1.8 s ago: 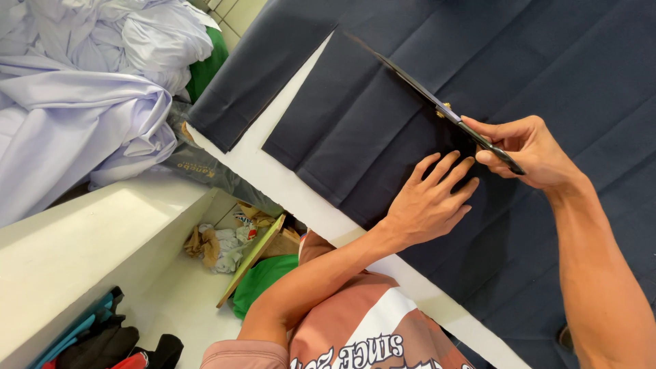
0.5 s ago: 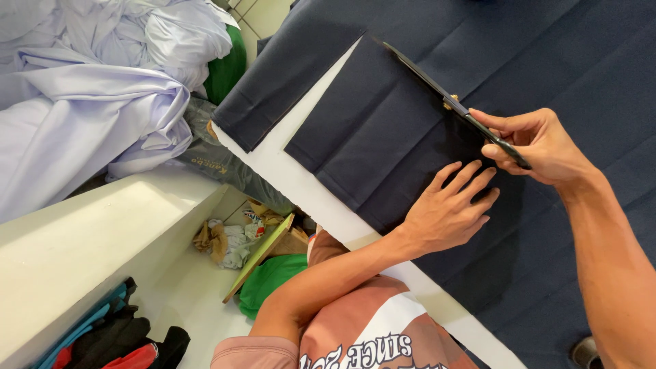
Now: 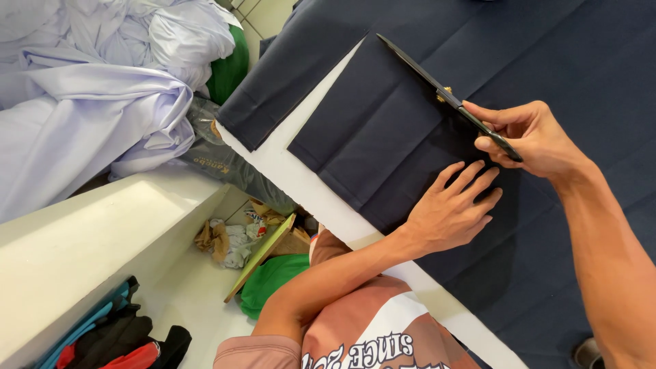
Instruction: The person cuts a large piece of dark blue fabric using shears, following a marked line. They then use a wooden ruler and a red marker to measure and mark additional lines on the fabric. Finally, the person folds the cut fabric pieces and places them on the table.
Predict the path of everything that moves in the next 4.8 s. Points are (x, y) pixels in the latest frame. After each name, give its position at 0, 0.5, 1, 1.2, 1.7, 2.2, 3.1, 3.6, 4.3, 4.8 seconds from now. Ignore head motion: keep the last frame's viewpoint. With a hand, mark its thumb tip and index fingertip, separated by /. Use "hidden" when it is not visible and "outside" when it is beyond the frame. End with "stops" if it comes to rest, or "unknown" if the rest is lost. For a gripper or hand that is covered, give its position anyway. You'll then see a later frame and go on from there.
black-handled tailor's shears: (451, 99) (444, 93) (553, 210) (606, 319) outside outside (544, 289) (569, 323) stops
left hand: (489, 213)/(497, 191) (488, 215)/(497, 191) (486, 216)/(502, 196) (502, 226)/(521, 211) (539, 341)/(553, 343) outside (552, 355)/(561, 356) outside outside outside
right hand: (477, 145)/(463, 107) (469, 138)/(456, 100) (549, 275)/(563, 225) (562, 355)/(596, 334) outside outside (518, 322)/(540, 315) outside/(556, 368) outside outside

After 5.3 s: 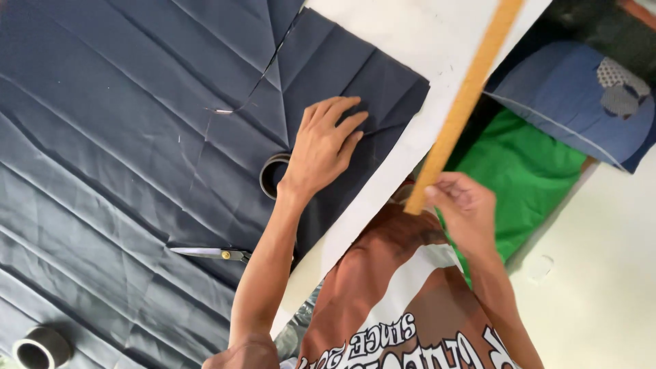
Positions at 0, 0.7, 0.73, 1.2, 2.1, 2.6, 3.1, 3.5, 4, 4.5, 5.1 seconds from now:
wooden ruler: (467, 97) (372, 123) (373, 123) (373, 121) (376, 122) (377, 120) (378, 119) (378, 120) (379, 119) (378, 118) (375, 123)
left hand: (358, 133)/(365, 117) (369, 133)/(370, 105) (371, 136)/(371, 106) (372, 136)/(373, 102) (375, 140)/(378, 100) (377, 139)/(380, 98) (376, 139)/(381, 98) (375, 138)/(381, 97) (379, 156)/(381, 99) (375, 153)/(380, 98) (369, 159)/(378, 98)
right hand: (427, 190)/(431, 179) (371, 192)/(379, 171) (371, 192)/(379, 170) (371, 191)/(372, 172) (370, 192)/(371, 175) (372, 191)/(373, 175) (374, 191)/(373, 175) (372, 190)/(371, 174) (372, 193)/(372, 175) (371, 193)/(371, 177) (389, 179)/(385, 166)

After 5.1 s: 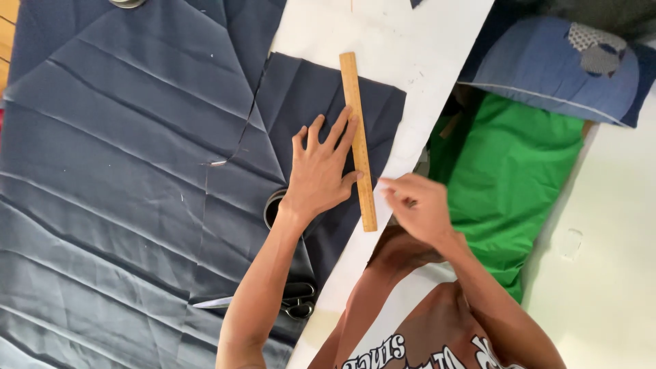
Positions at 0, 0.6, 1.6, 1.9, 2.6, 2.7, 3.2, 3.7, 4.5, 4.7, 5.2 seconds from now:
red marking chalk: hidden outside outside outside outside outside (425, 113) (410, 124) (401, 117) (396, 111) (386, 95)
small dark blue fabric scrap: (416, 3) outside outside outside outside outside hidden hidden hidden hidden hidden
right hand: (387, 191)/(380, 179) outside outside outside outside outside (422, 116)/(425, 96) (411, 124)/(414, 107) (392, 123)/(386, 103) (384, 115)/(378, 98) (377, 106)/(368, 92)

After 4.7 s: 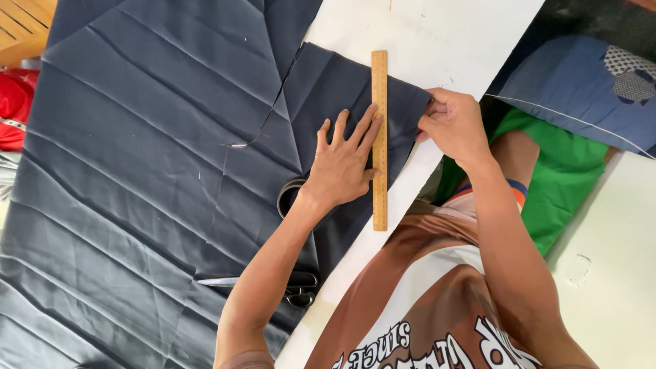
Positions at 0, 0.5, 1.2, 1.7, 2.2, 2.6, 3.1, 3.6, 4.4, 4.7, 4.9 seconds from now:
wooden ruler: (380, 140) (380, 141) (380, 139) (380, 139) (380, 139) (380, 138) (380, 140) (383, 141) (363, 157) (354, 170) (357, 171)
red marking chalk: (423, 115) (414, 97) (401, 72) (412, 86) (419, 139) (406, 172) (432, 213) (412, 221) (450, 221) (444, 211) (446, 209)
left hand: (376, 175)/(380, 116) (378, 174)/(379, 117) (378, 174)/(380, 116) (378, 172)/(380, 115) (378, 175)/(380, 118) (377, 175)/(380, 118) (375, 176)/(380, 119) (377, 171)/(383, 121) (363, 192)/(355, 178) (375, 197)/(365, 188) (374, 196)/(368, 187)
right hand: (410, 118)/(406, 99) (405, 107)/(397, 92) (404, 66)/(403, 55) (411, 94)/(410, 76) (414, 143)/(415, 134) (407, 174)/(408, 154) (434, 205)/(422, 200) (389, 220)/(421, 227) (428, 214)/(421, 215) (419, 206)/(414, 210) (421, 204)/(417, 207)

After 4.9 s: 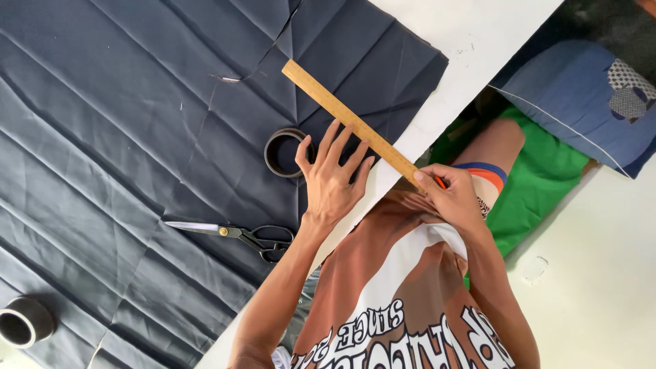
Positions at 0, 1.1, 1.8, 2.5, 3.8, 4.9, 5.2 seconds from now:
red marking chalk: (440, 182) (438, 182) (440, 181) (489, 98) (454, 45) (445, 43) (442, 54)
right hand: (415, 173)/(410, 176) (415, 172)/(411, 176) (415, 172)/(412, 177) (486, 100)/(494, 71) (463, 37)/(459, 29) (453, 36)/(443, 30) (443, 61)/(428, 46)

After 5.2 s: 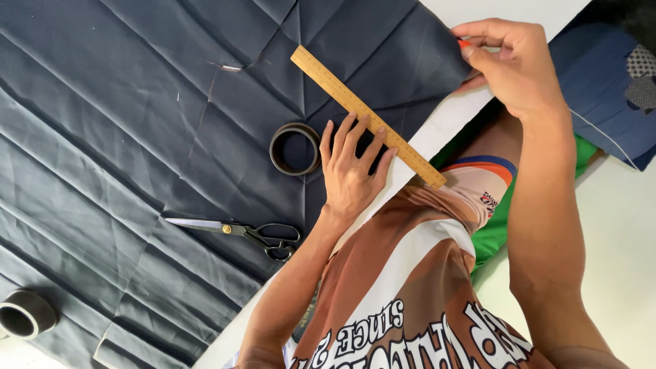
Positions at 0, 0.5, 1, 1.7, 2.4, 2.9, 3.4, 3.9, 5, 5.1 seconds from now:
wooden ruler: (369, 117) (368, 116) (369, 117) (367, 117) (370, 117) (371, 120) (373, 122) (375, 122) (358, 87) (324, 82)
red marking chalk: (465, 45) (439, 111) (430, 123) (419, 138) (447, 158) (467, 172) (482, 169) (481, 131) (463, 182) (449, 174)
left hand: (393, 146)/(384, 132) (394, 147)/(383, 133) (396, 148)/(383, 130) (395, 146)/(383, 133) (392, 143)/(383, 137) (398, 148)/(386, 134) (399, 147)/(385, 135) (398, 147)/(385, 134) (355, 155)/(337, 137) (321, 137)/(296, 115)
right hand: (466, 53)/(450, 35) (437, 103)/(432, 105) (424, 116)/(431, 130) (426, 132)/(433, 132) (490, 160)/(478, 161) (438, 161)/(443, 162) (456, 154)/(458, 156) (452, 115)/(454, 107) (435, 176)/(433, 165) (418, 171)/(418, 155)

